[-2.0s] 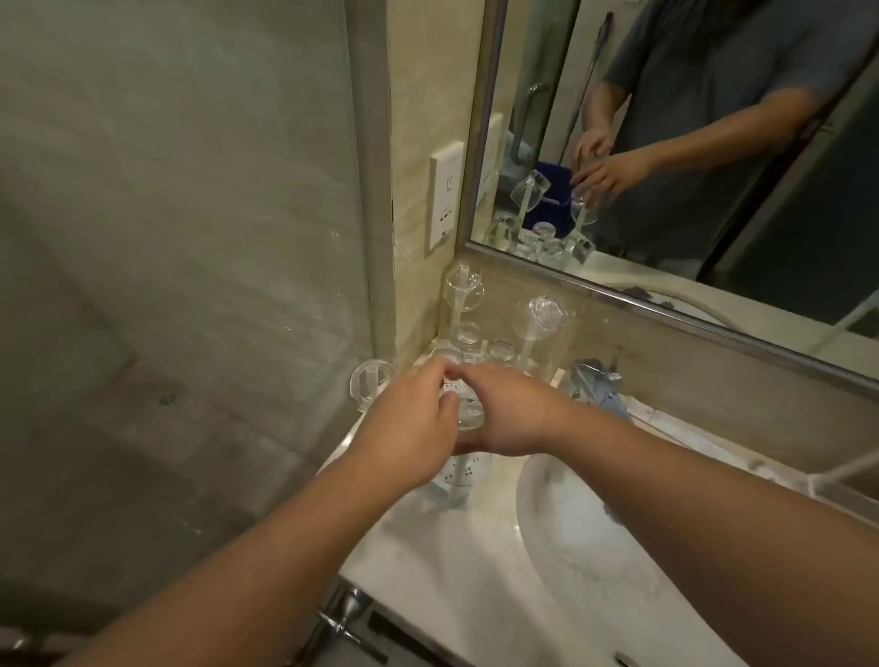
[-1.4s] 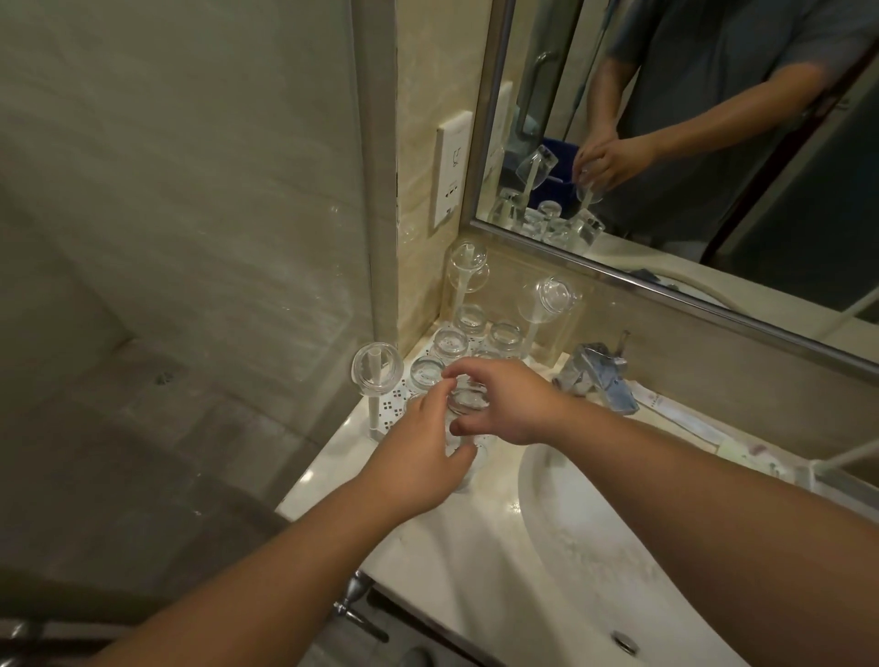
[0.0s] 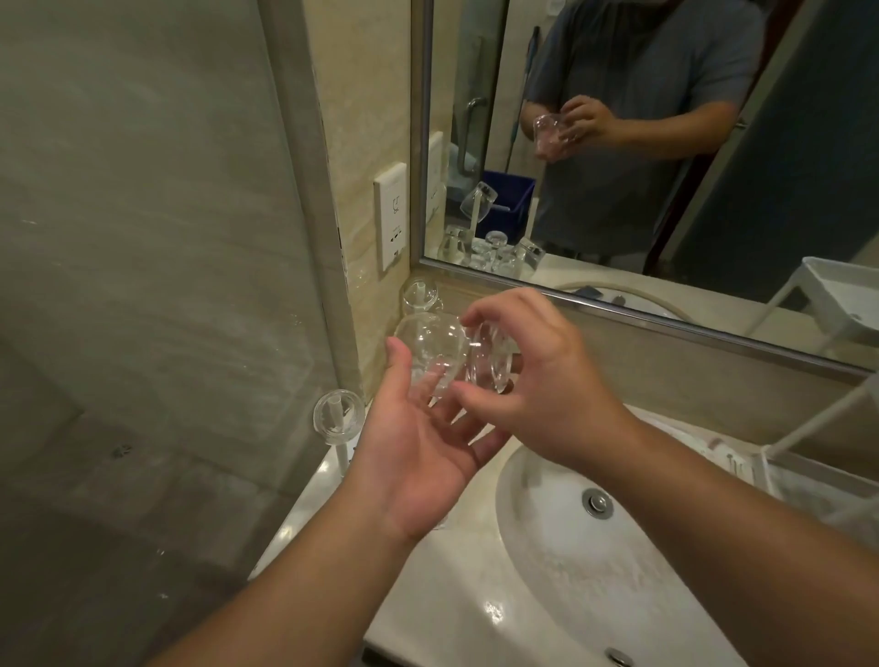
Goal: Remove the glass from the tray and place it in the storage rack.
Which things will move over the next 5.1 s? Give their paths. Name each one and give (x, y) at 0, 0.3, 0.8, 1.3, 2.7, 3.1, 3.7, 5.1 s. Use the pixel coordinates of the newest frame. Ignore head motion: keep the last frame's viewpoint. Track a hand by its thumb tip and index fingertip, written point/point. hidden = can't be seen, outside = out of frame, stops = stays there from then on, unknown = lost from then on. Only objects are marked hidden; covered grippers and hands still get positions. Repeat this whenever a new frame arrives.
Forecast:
clear drinking glass: (453, 353) (462, 361) (487, 366) (612, 393) outside outside outside outside
left hand: (403, 331)/(468, 352) (443, 343)/(448, 338) (517, 407)/(470, 316) (633, 446)/(606, 339) outside outside outside outside
right hand: (454, 386)/(460, 325) (453, 414)/(462, 324) (461, 432)/(500, 309) (553, 440)/(614, 328) outside outside outside outside

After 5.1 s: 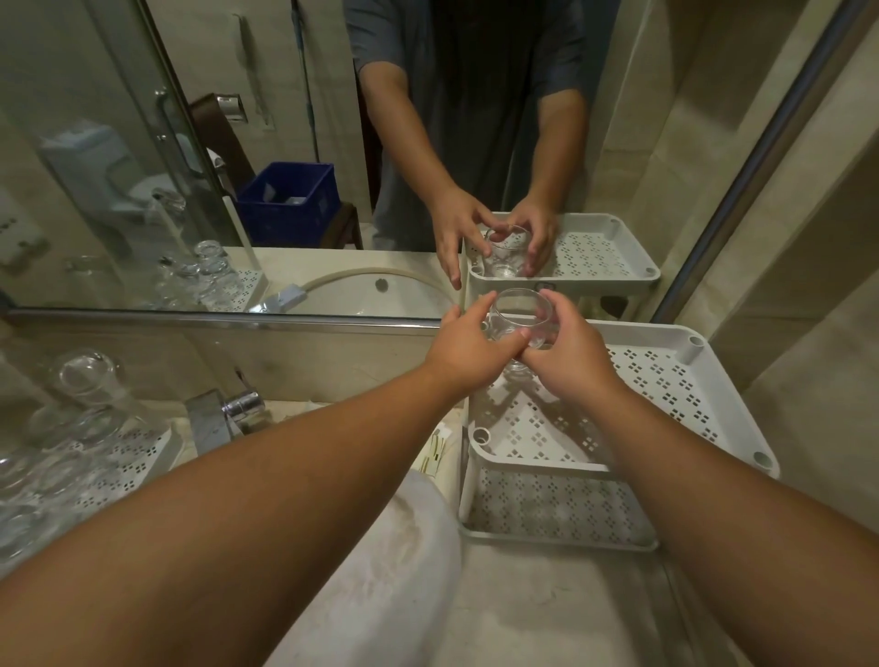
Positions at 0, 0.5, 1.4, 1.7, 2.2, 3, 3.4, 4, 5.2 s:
left hand: (527, 329)/(491, 286) (477, 298)/(440, 254) outside outside outside outside outside outside outside
right hand: (509, 343)/(539, 288) (475, 309)/(513, 244) outside outside outside outside outside outside outside

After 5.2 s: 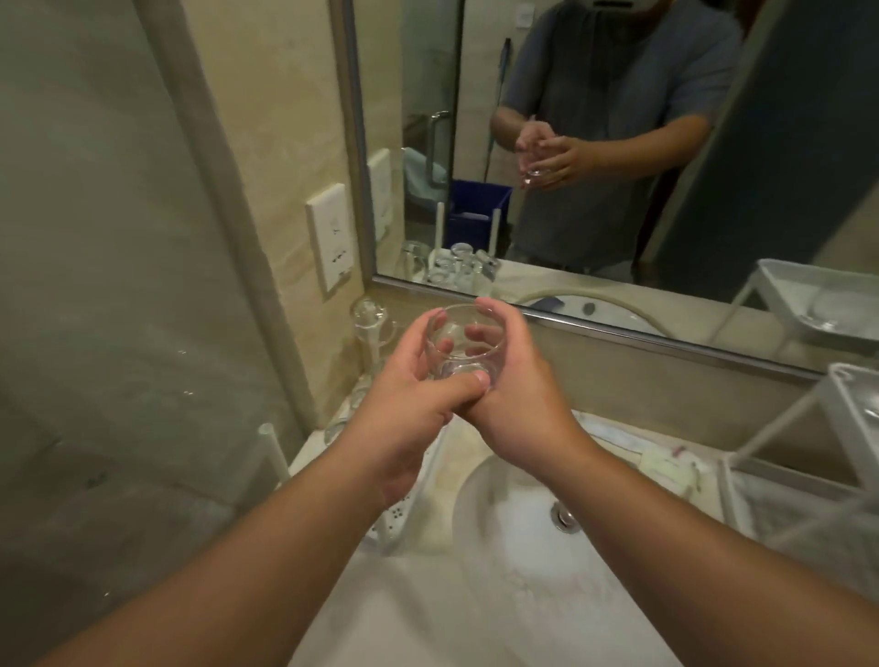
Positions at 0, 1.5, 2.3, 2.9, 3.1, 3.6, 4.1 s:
clear drinking glass: (464, 347) outside outside outside outside outside outside
left hand: (484, 379)/(452, 305) outside outside outside outside outside outside
right hand: (437, 395)/(471, 298) outside outside outside outside outside outside

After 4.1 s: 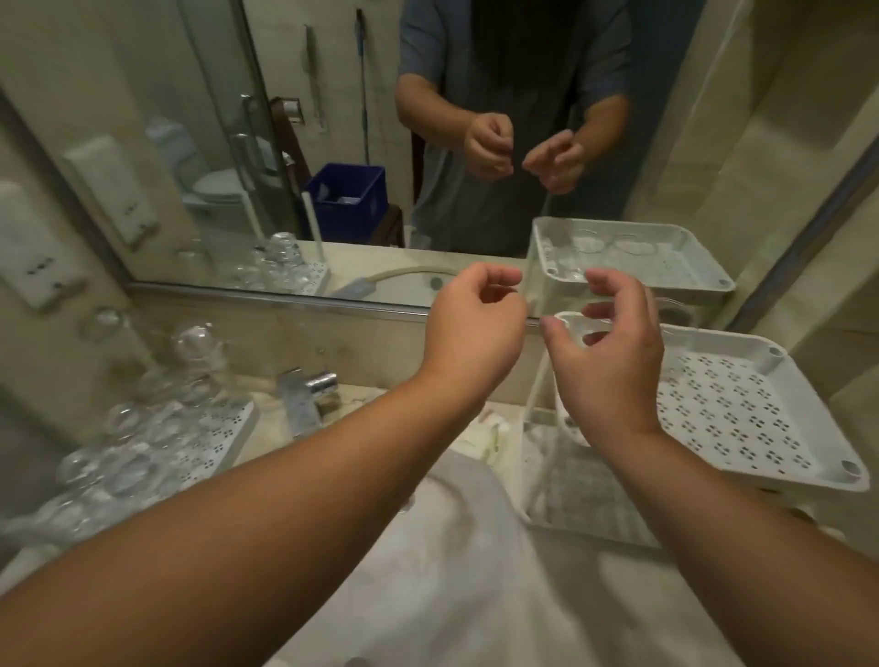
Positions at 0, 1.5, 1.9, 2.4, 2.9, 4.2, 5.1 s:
clear drinking glass: (199, 347) (186, 342) (175, 334) (44, 348) outside (144, 337) (746, 357)
left hand: (512, 292)/(524, 268) (116, 374)/(125, 363) (114, 381)/(126, 371) (27, 310)/(115, 355) outside/(33, 311) (190, 372)/(174, 292) (778, 385)/(725, 304)
right hand: (544, 316)/(587, 270) (169, 362)/(181, 317) (164, 351)/(172, 311) (54, 385)/(33, 325) (7, 405)/outside (179, 382)/(223, 292) (694, 372)/(762, 319)

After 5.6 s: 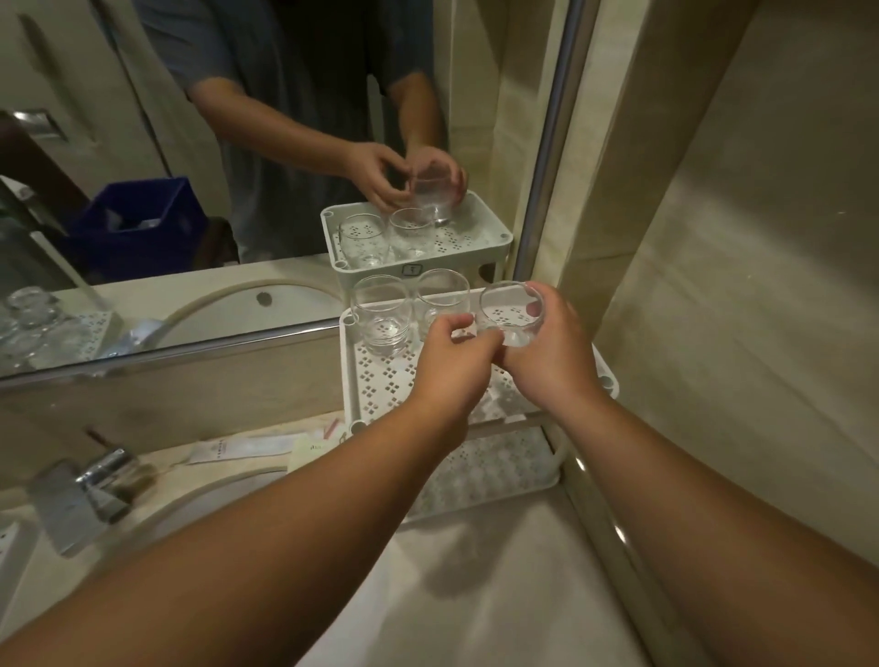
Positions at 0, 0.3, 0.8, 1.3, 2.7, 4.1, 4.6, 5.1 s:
clear drinking glass: (510, 315) (507, 314) (498, 298) stops
left hand: (498, 335)/(476, 317) (497, 345)/(501, 337) (510, 349)/(476, 310) (519, 349)/(514, 334) (32, 360)/(11, 309) outside outside outside
right hand: (482, 342)/(523, 281) (484, 342)/(522, 285) (473, 318)/(518, 269) (484, 319)/(523, 263) (91, 341)/(61, 236) outside outside outside

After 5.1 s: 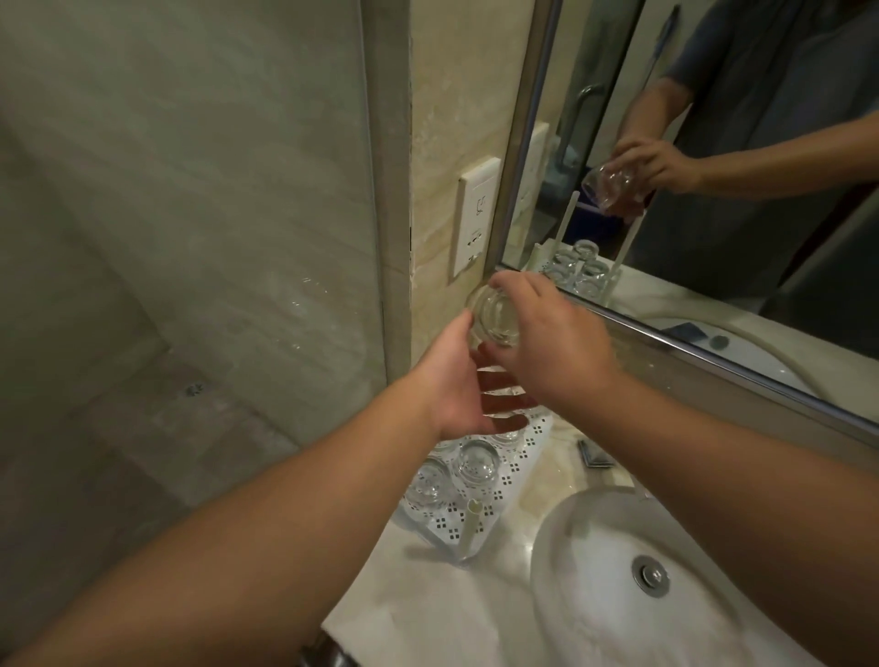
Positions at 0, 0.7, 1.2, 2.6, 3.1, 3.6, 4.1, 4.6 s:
clear drinking glass: (494, 316) (504, 332) (513, 338) outside outside outside outside outside
left hand: (479, 305)/(526, 360) (528, 289)/(536, 333) (542, 376)/(506, 297) outside outside outside outside outside
right hand: (481, 347)/(492, 283) (477, 391)/(510, 293) (489, 390)/(551, 265) outside outside outside outside outside

